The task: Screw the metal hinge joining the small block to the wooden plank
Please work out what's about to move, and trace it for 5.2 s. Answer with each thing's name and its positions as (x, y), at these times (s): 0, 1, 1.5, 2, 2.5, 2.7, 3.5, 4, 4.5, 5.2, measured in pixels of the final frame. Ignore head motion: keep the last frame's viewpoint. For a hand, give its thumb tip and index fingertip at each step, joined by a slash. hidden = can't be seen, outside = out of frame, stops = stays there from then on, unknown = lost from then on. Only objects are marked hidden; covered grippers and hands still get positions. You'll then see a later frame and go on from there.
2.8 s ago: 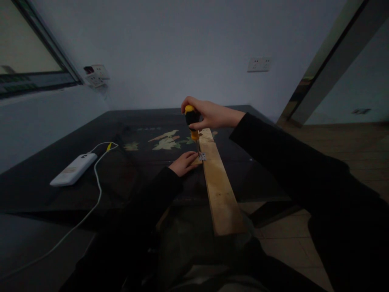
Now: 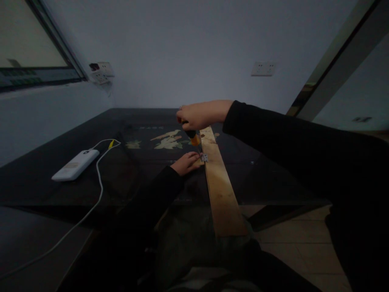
right hand: (180, 129)/(180, 125) (171, 125)/(181, 123) (174, 125)/(182, 119) (179, 127)/(182, 122) (179, 124)/(181, 121) (177, 124)/(181, 121) (175, 136)/(171, 134) (177, 136)/(168, 137) (178, 135)/(171, 134) (180, 135)/(175, 130)

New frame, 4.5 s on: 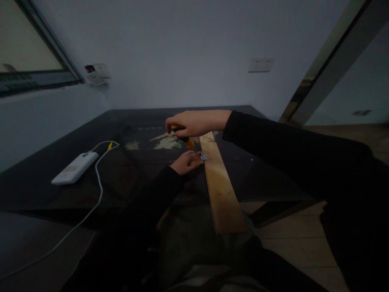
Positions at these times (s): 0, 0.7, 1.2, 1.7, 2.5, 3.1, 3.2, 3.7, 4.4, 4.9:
yellow and black screwdriver: (189, 142) (190, 141) (190, 141) (191, 142) (190, 141) (190, 134) (191, 132) (248, 126) (281, 151) (276, 154)
right hand: (176, 135)/(168, 134) (177, 135)/(173, 130) (176, 134)/(173, 129) (176, 134)/(173, 129) (176, 136)/(173, 126) (180, 127)/(176, 118) (180, 123)/(178, 113) (265, 124)/(271, 125) (279, 159)/(275, 152) (277, 163)/(273, 154)

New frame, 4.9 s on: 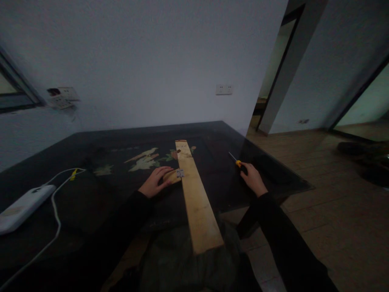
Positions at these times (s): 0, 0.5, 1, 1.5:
wooden plank with hinged block: (193, 192) (193, 192) (194, 193) (204, 184)
left hand: (171, 180)/(173, 170) (167, 179)/(167, 171) (190, 195)/(187, 181) (203, 187)/(201, 172)
right hand: (242, 171)/(239, 163) (242, 167)/(244, 160) (196, 190)/(197, 177) (207, 180)/(207, 171)

